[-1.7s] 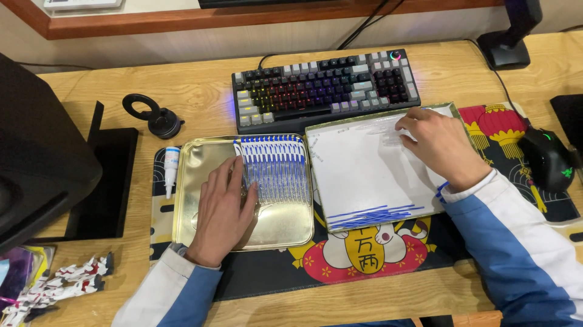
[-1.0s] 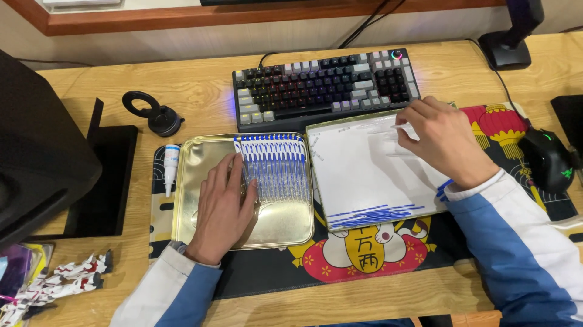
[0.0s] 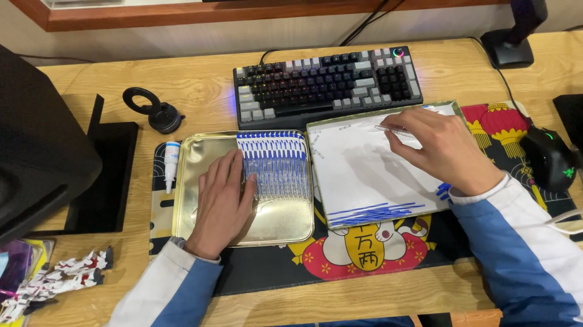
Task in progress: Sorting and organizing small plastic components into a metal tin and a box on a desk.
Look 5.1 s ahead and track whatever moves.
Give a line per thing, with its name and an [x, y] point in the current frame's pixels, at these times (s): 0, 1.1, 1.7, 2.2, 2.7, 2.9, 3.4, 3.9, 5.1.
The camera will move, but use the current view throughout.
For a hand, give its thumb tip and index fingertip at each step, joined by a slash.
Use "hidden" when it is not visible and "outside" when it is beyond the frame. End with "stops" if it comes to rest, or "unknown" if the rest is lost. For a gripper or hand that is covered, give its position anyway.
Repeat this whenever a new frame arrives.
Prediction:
clear pen barrel with white clip: [399, 132] [346, 188] [336, 214] [315, 195] [317, 194] [317, 193] [316, 193] [314, 189] [312, 185]
left hand: [252, 177]/[242, 152] [258, 183]/[262, 154] [296, 221]/[304, 205] [284, 209]/[289, 196] [285, 209]/[290, 195] [286, 209]/[291, 194] [285, 208]/[288, 193] [283, 206]/[288, 192] [280, 203]/[282, 190]
right hand: [387, 136]/[388, 125] [351, 195]/[340, 191] [332, 230]/[319, 211] [336, 196]/[319, 154] [340, 187]/[326, 174] [344, 186]/[337, 179] [347, 181]/[339, 176] [350, 185]/[335, 164] [348, 168]/[341, 170]

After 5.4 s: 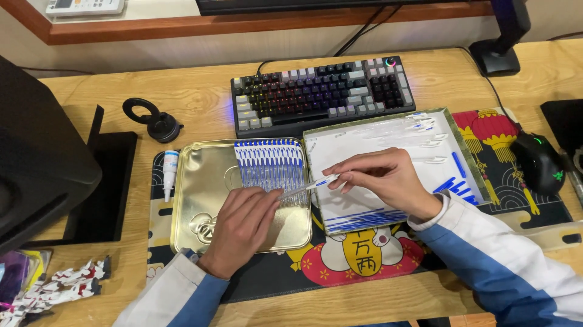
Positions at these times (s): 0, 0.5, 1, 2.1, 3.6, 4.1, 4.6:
clear pen barrel with white clip: [308, 187] [308, 195] [305, 193] [303, 189] [307, 197] [312, 197] [312, 198]
thin blue ink refill: hidden hidden [365, 222] [400, 187] [310, 196] stops
left hand: [278, 206]/[281, 192] [283, 213]/[286, 201] [284, 211]/[287, 198] [281, 208]/[284, 193] [284, 213]/[288, 202] stops
right hand: [343, 175]/[333, 175] [337, 204]/[318, 165] [348, 227]/[358, 223] [377, 197]/[356, 200] [369, 211]/[364, 211] [429, 199]/[425, 191] [438, 202]/[441, 204]

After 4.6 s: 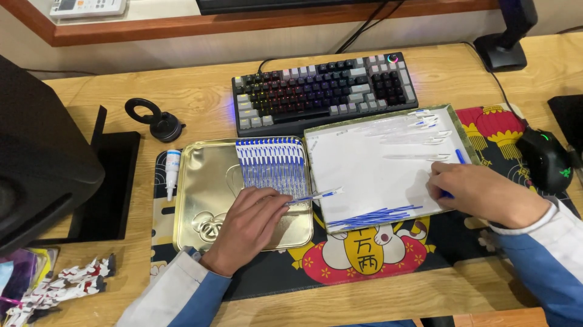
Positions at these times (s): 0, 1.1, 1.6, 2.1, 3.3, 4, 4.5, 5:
clear pen barrel with white clip: [311, 197] [310, 197] [310, 196] [312, 201] [310, 196] [313, 208] [321, 206] [324, 212]
thin blue ink refill: [308, 198] [308, 197] [307, 197] [308, 201] [306, 197] [309, 207] [316, 207] [319, 213]
blue pen plunger: hidden [450, 191] [376, 187] [359, 193] [350, 190] [347, 205] [359, 206] [359, 208]
left hand: [286, 211]/[290, 200] [287, 210]/[292, 196] [287, 209]/[290, 196] [282, 207]/[290, 197] [281, 206]/[288, 196] [283, 211]/[292, 201] [288, 215]/[297, 204] [292, 219]/[299, 209]
right hand: [440, 201]/[443, 203] [448, 200]/[448, 196] [378, 194]/[362, 186] [353, 200]/[337, 192] [352, 193]/[330, 185] [342, 213]/[323, 207] [333, 212]/[320, 202] [333, 217]/[321, 209]

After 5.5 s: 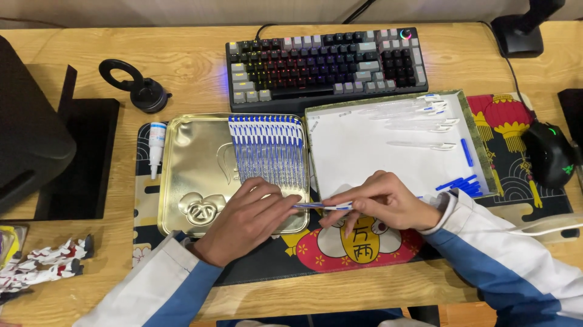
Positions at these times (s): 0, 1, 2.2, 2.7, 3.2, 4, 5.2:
clear pen barrel with white clip: [323, 206] [272, 164] [230, 151] stops
thin blue ink refill: [319, 206] [271, 167] hidden hidden hidden hidden hidden
blue pen plunger: [339, 177] [283, 132] hidden hidden hidden hidden hidden
clear pen barrel with white clip: hidden hidden hidden hidden hidden [408, 121] [325, 195]
left hand: [296, 210]/[302, 201] [269, 191]/[272, 159] [242, 165]/[230, 136] [239, 160]/[229, 133] [238, 159]/[230, 135] [234, 159]/[230, 134] [286, 204]/[304, 190]
right hand: [354, 204]/[325, 204] [359, 159]/[336, 135] [395, 116]/[395, 118] [402, 126]/[402, 115] [406, 126]/[402, 117] [404, 124]/[411, 116] [317, 202]/[307, 197]

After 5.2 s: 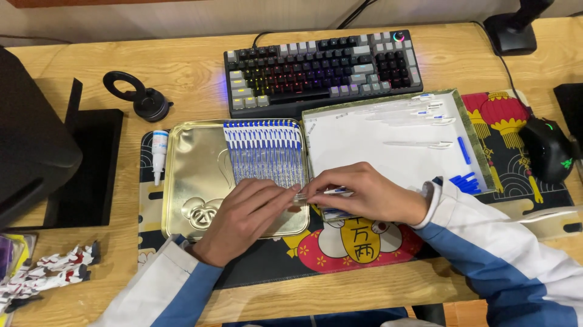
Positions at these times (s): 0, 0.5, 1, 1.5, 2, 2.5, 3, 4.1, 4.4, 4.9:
clear pen barrel with white clip: [321, 194] [310, 180] [313, 179] [312, 178] [310, 177] [309, 177] [298, 167] [296, 175] [297, 176] [301, 175]
left hand: [283, 204]/[300, 190] [278, 198]/[289, 184] [282, 197]/[290, 184] [280, 196]/[289, 182] [279, 195]/[288, 180] [279, 194]/[287, 181] [269, 186]/[277, 173] [274, 193]/[281, 180] stops
right hand: [312, 201]/[302, 196] [329, 179]/[310, 150] [330, 180]/[313, 154] [329, 177]/[317, 155] [325, 178]/[321, 168] [326, 178]/[323, 167] [333, 159]/[329, 151] [345, 195]/[337, 188] [364, 212]/[361, 208] [360, 210]/[361, 209]

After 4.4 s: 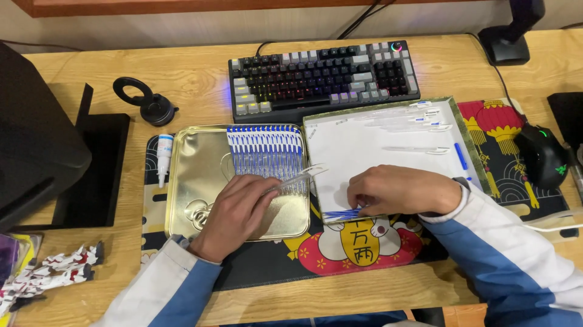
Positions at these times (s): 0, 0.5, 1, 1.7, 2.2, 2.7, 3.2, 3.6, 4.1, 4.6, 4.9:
thin blue ink refill: hidden [368, 209] [390, 193] [397, 162] [379, 153] [366, 165] [363, 179] [355, 172] [311, 169] [290, 183] [291, 185]
right hand: [362, 215]/[360, 210] [358, 213]/[360, 212] [353, 184]/[342, 188] [355, 151]/[350, 149] [341, 167]/[331, 164] [330, 179]/[322, 173] [334, 184]/[312, 175] [341, 183]/[315, 165] [354, 206]/[334, 181] [447, 201]/[442, 190] [451, 201]/[451, 195]

